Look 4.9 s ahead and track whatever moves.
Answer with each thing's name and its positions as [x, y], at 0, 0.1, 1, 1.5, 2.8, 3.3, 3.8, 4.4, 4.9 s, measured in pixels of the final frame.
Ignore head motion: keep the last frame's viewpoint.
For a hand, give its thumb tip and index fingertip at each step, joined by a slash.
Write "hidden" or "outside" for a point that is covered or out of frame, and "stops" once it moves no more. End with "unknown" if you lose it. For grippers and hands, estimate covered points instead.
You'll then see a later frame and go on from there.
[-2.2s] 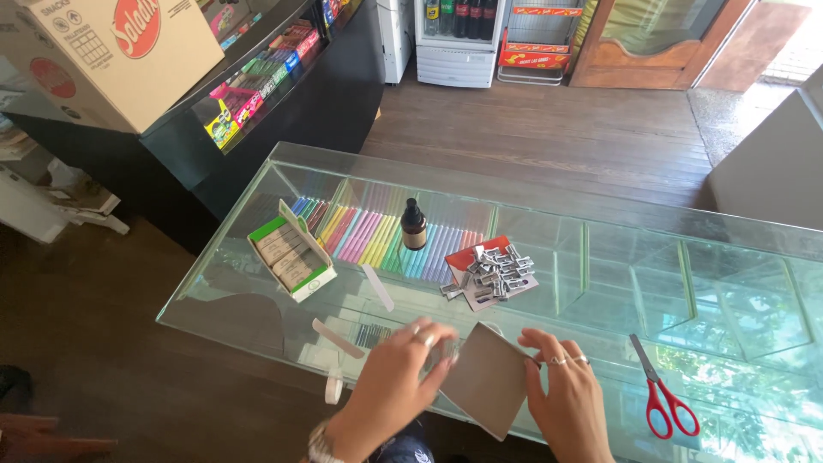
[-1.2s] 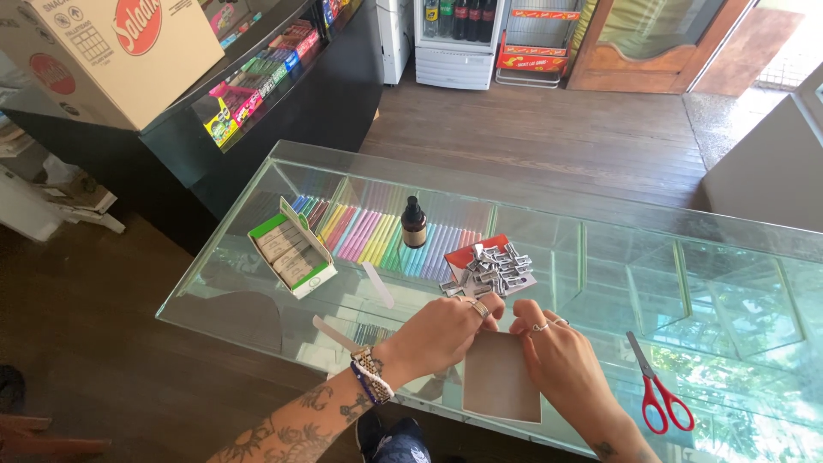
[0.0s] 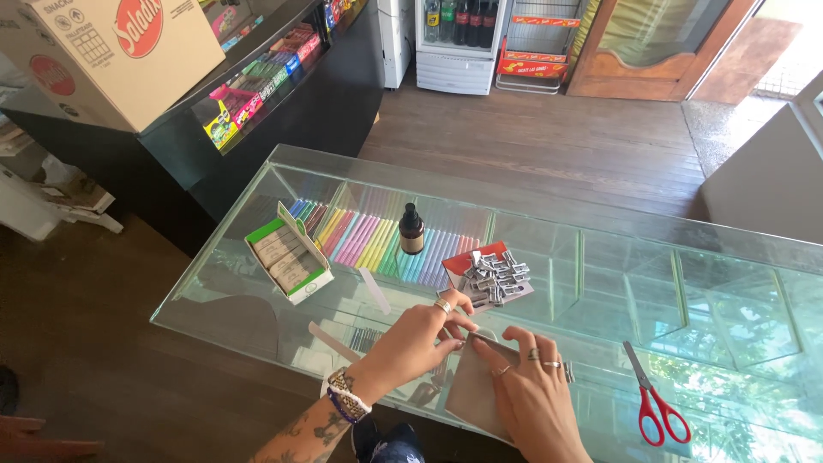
metal pencil sharpener: [568, 373] [568, 373] [568, 373] [567, 371] [467, 357] [463, 349] stops
metal pencil sharpener: [446, 294] [446, 294] [446, 294] [446, 294] [446, 294] [444, 296] [464, 375] [461, 361] [461, 360]
left hand: [461, 346]/[468, 319] [456, 341]/[470, 313] [468, 440]/[445, 337] [447, 448]/[418, 320] [471, 439]/[451, 321] [468, 434]/[449, 335] [464, 435]/[439, 352] [469, 435]/[441, 352] [468, 434]/[446, 345]
right hand: [499, 371]/[476, 342] [509, 366]/[498, 340] [504, 452]/[529, 405] [574, 388]/[576, 362] [478, 369]/[483, 362] [456, 306]/[453, 292] [467, 382]/[476, 378] [469, 370]/[475, 362] [503, 318]/[507, 303]

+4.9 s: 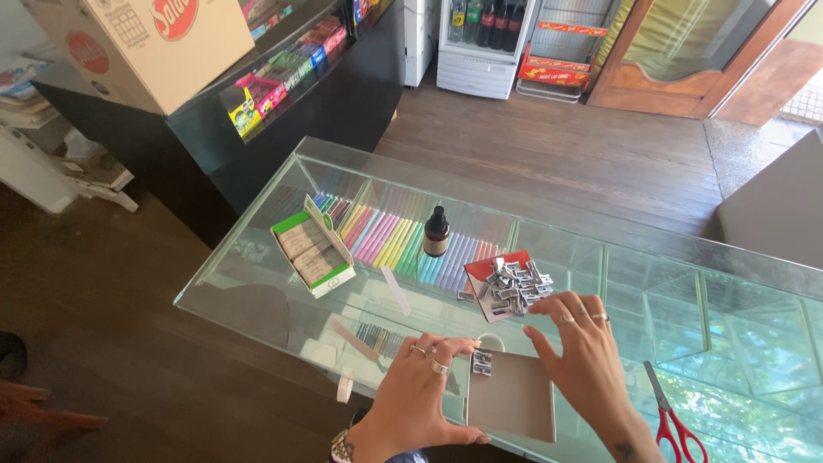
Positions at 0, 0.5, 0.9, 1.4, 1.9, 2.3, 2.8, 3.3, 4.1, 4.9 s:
metal pencil sharpener: hidden [503, 291] [512, 322] [497, 392] [483, 378] stops
metal pencil sharpener: hidden hidden hidden [523, 307] [523, 307] [523, 307] [521, 309] [511, 398] [510, 394] [482, 386]
left hand: [487, 442]/[470, 352] [489, 441]/[477, 344] [490, 449]/[477, 335] stops
right hand: [527, 329]/[531, 314] [512, 293]/[513, 291] [512, 329]/[515, 322] [503, 404]/[511, 387] [485, 392]/[493, 376] [504, 387]/[518, 364] [517, 324]/[539, 310] [509, 408]/[512, 398] [516, 415]/[527, 398] [500, 365]/[498, 364]

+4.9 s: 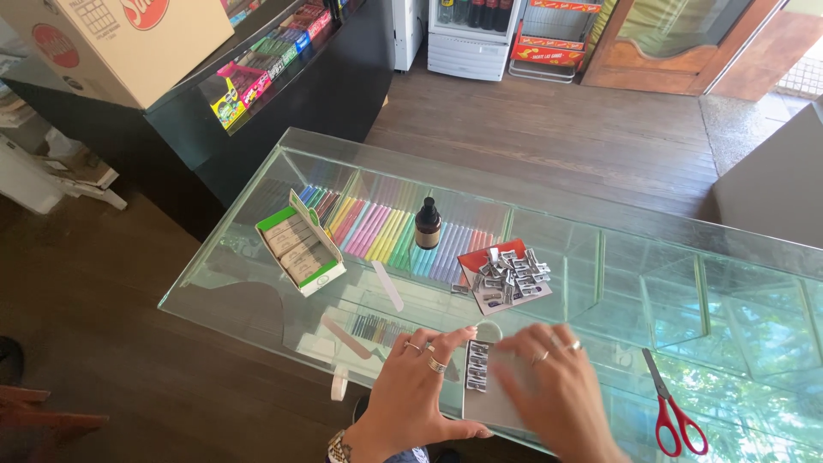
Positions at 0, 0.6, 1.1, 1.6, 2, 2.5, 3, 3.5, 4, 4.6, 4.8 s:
metal pencil sharpener: [492, 298] [489, 303] [513, 385] [506, 398] [474, 392] stops
metal pencil sharpener: [459, 289] [459, 289] [459, 289] [459, 289] [459, 289] [460, 286] [494, 402] [483, 404] stops
right hand: [494, 360]/[492, 358] [484, 311]/[491, 302] [518, 384]/[510, 387] [503, 409]/[507, 392] [473, 399]/[483, 397] [456, 293]/[464, 278] [491, 406]/[493, 401] [491, 424]/[487, 399] [488, 423]/[490, 404] [490, 417]/[491, 418] [489, 420]/[494, 416]

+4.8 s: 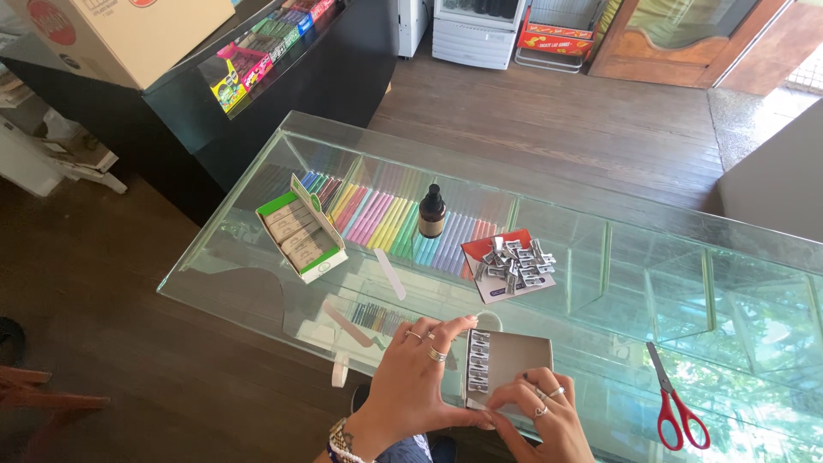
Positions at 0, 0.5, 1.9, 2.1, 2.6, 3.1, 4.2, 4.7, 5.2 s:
metal pencil sharpener: hidden hidden [512, 284] [512, 284] [512, 284] [512, 284] [502, 341] [497, 337] [496, 336]
right hand: [488, 412]/[493, 408] [492, 422]/[498, 421] [510, 439]/[506, 412] [513, 408]/[512, 398] [493, 410]/[495, 404] [517, 359]/[520, 354] [503, 352]/[505, 333] [501, 347]/[510, 343] [493, 275]/[471, 265]

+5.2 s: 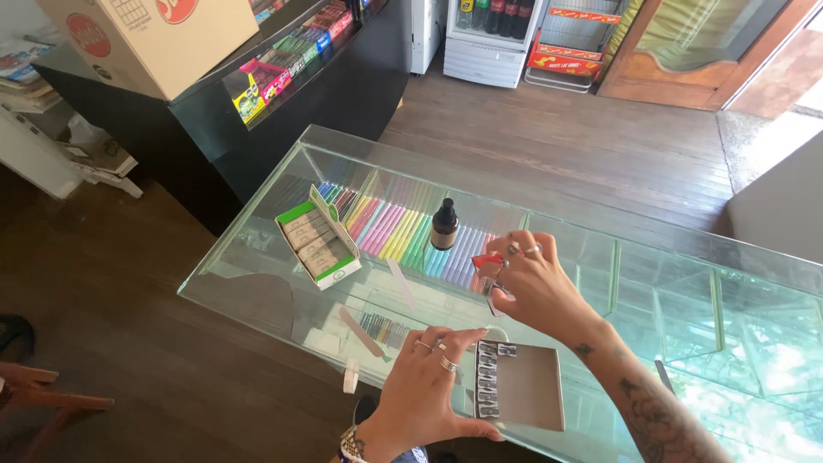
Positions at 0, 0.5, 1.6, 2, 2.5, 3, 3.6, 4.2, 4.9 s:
metal pencil sharpener: [500, 291] [511, 313] [522, 374] [512, 360] stops
left hand: [504, 441]/[483, 330] [503, 440]/[481, 332] [503, 438]/[483, 331] [504, 435]/[484, 331] [494, 427]/[452, 403] stops
right hand: [503, 288]/[481, 278] [506, 319]/[507, 302] [518, 384]/[533, 377] [513, 373]/[519, 353] [509, 428]/[512, 411] [502, 431]/[499, 418] [499, 429]/[505, 410] [495, 433]/[502, 396] [463, 451]/[499, 373]

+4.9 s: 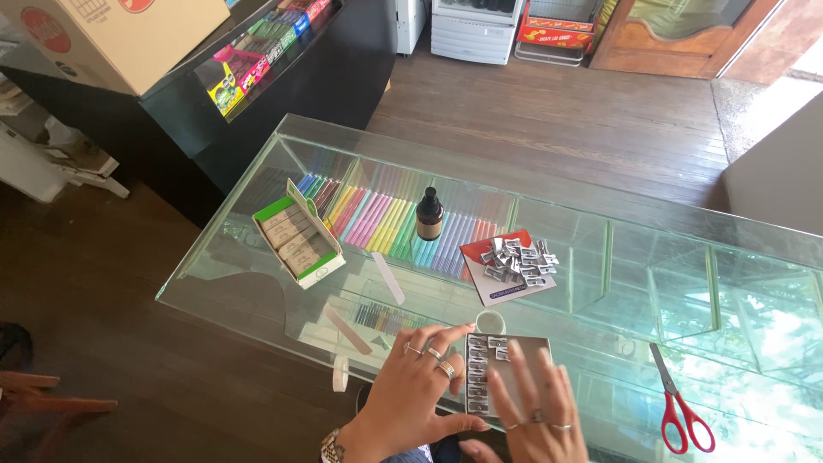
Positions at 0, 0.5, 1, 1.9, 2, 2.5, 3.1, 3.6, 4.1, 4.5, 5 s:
metal pencil sharpener: [535, 282] [535, 282] [535, 282] [535, 282] [535, 282] [535, 282] [536, 283] [541, 285] [510, 374] [500, 365] [500, 366]
left hand: [488, 426]/[444, 396] [490, 421]/[447, 396] [471, 407]/[447, 389] [493, 426]/[446, 395] stops
right hand: [456, 446]/[490, 366] [453, 423]/[484, 353] [433, 424]/[477, 339] [478, 415]/[508, 347] [480, 414]/[510, 346] [520, 390]/[532, 329] [533, 298]/[536, 272] [531, 296]/[534, 284] [504, 386]/[508, 371] [505, 377]/[516, 369] [526, 336]/[536, 311]

